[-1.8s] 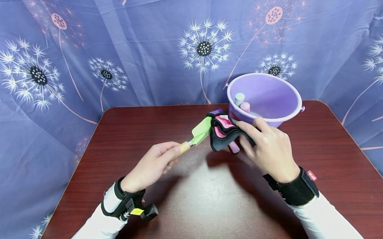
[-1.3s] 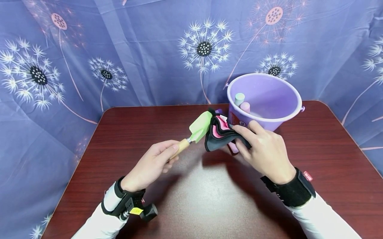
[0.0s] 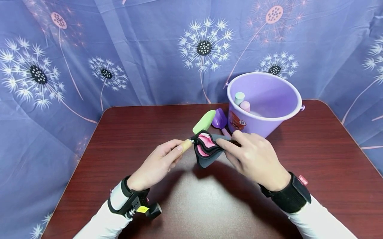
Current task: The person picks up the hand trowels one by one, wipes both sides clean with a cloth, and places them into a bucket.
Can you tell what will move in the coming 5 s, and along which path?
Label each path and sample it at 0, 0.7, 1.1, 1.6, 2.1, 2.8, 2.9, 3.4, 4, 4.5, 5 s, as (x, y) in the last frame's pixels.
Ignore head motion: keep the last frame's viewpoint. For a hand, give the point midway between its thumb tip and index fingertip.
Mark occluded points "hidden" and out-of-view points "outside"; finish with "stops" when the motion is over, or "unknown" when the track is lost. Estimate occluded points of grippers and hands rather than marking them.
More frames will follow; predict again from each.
green trowel with wooden handle: (193, 139) (196, 143) (193, 144) (188, 143) (179, 139) (183, 101) (187, 96) (218, 76) (245, 88) (242, 91) hidden
folded gray and pink cloth: (211, 147) (221, 139) (224, 136) (227, 134) (226, 131) (225, 146) (225, 149) (223, 155) (220, 162) (218, 165) (218, 165)
left hand: (188, 149) (189, 151) (187, 150) (179, 149) (170, 145) (179, 111) (181, 104) (206, 82) (240, 85) (244, 92) (242, 95)
right hand: (224, 144) (234, 133) (239, 129) (242, 128) (243, 129) (239, 145) (239, 147) (237, 154) (233, 159) (231, 162) (231, 162)

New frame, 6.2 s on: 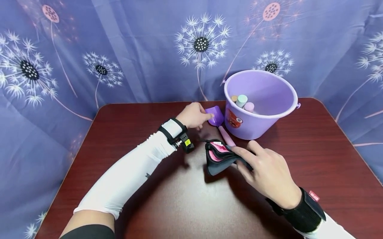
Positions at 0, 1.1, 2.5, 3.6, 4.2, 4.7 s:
purple trowel with pink handle: (220, 126) (218, 125) (193, 121) (184, 118) (190, 130) (189, 129)
folded gray and pink cloth: (222, 156) (226, 144) (222, 138) (210, 126) (204, 130) (212, 124)
left hand: (211, 116) (219, 127) (187, 129) (171, 131) (176, 140) (174, 140)
right hand: (237, 156) (244, 145) (240, 140) (232, 125) (219, 128) (229, 123)

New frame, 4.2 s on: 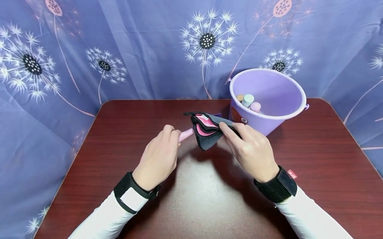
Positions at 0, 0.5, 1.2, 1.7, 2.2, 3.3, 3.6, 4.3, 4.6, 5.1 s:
purple trowel with pink handle: (195, 130) (193, 129) (193, 125) (195, 130) (195, 135) (195, 124) (193, 123) stops
folded gray and pink cloth: (209, 130) (217, 124) (215, 122) (210, 129) (209, 134) (220, 117) (213, 122) (203, 131) (204, 135) (205, 140)
right hand: (225, 129) (235, 124) (235, 125) (225, 131) (225, 133) (239, 125) (229, 131) (218, 140) (220, 139) (223, 137)

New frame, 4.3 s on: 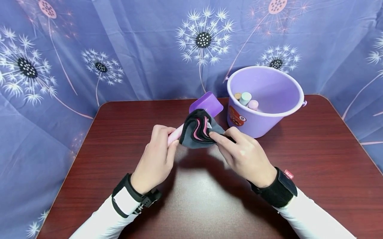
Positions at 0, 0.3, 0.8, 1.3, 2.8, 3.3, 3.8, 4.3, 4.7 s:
purple trowel with pink handle: (190, 120) (190, 120) (191, 121) (186, 120) (198, 132) (203, 138) (195, 137) (194, 129) (191, 126)
folded gray and pink cloth: (200, 130) (201, 134) (203, 139) (212, 131) (210, 147) (207, 155) (214, 136) (220, 122) (221, 119)
left hand: (178, 137) (178, 137) (179, 137) (172, 133) (182, 142) (188, 147) (184, 145) (178, 141) (176, 137)
right hand: (215, 139) (217, 138) (220, 136) (231, 126) (222, 140) (222, 145) (231, 126) (243, 118) (243, 118)

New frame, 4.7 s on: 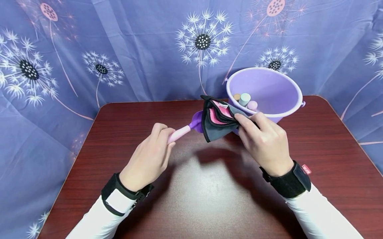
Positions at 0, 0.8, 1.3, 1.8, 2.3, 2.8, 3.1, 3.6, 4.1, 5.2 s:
folded gray and pink cloth: (220, 119) (209, 130) (203, 138) (205, 140) (207, 137) (218, 125) (228, 113) (223, 117) (212, 130) (219, 130)
left hand: (176, 138) (182, 142) (177, 137) (176, 136) (180, 146) (180, 145) stops
right hand: (242, 119) (227, 130) (223, 135) (224, 135) (227, 132) (243, 119) (252, 114) (245, 118) (231, 129) (236, 126)

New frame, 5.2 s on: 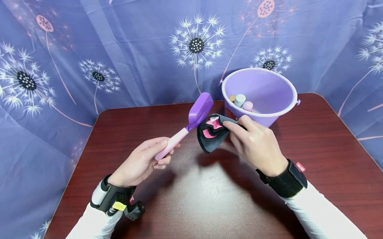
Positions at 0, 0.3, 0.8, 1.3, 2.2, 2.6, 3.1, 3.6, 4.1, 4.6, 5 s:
purple trowel with pink handle: (189, 128) (189, 129) (189, 129) (187, 128) (192, 131) (194, 133) (194, 135) (192, 134) (190, 133) stops
folded gray and pink cloth: (214, 131) (218, 127) (222, 121) (220, 121) (209, 135) (213, 134) (225, 123) (226, 120) (218, 127) (207, 137) (209, 135)
right hand: (231, 127) (235, 123) (241, 119) (241, 119) (226, 133) (233, 127) (246, 117) (247, 116) (237, 122) (223, 131) (224, 130)

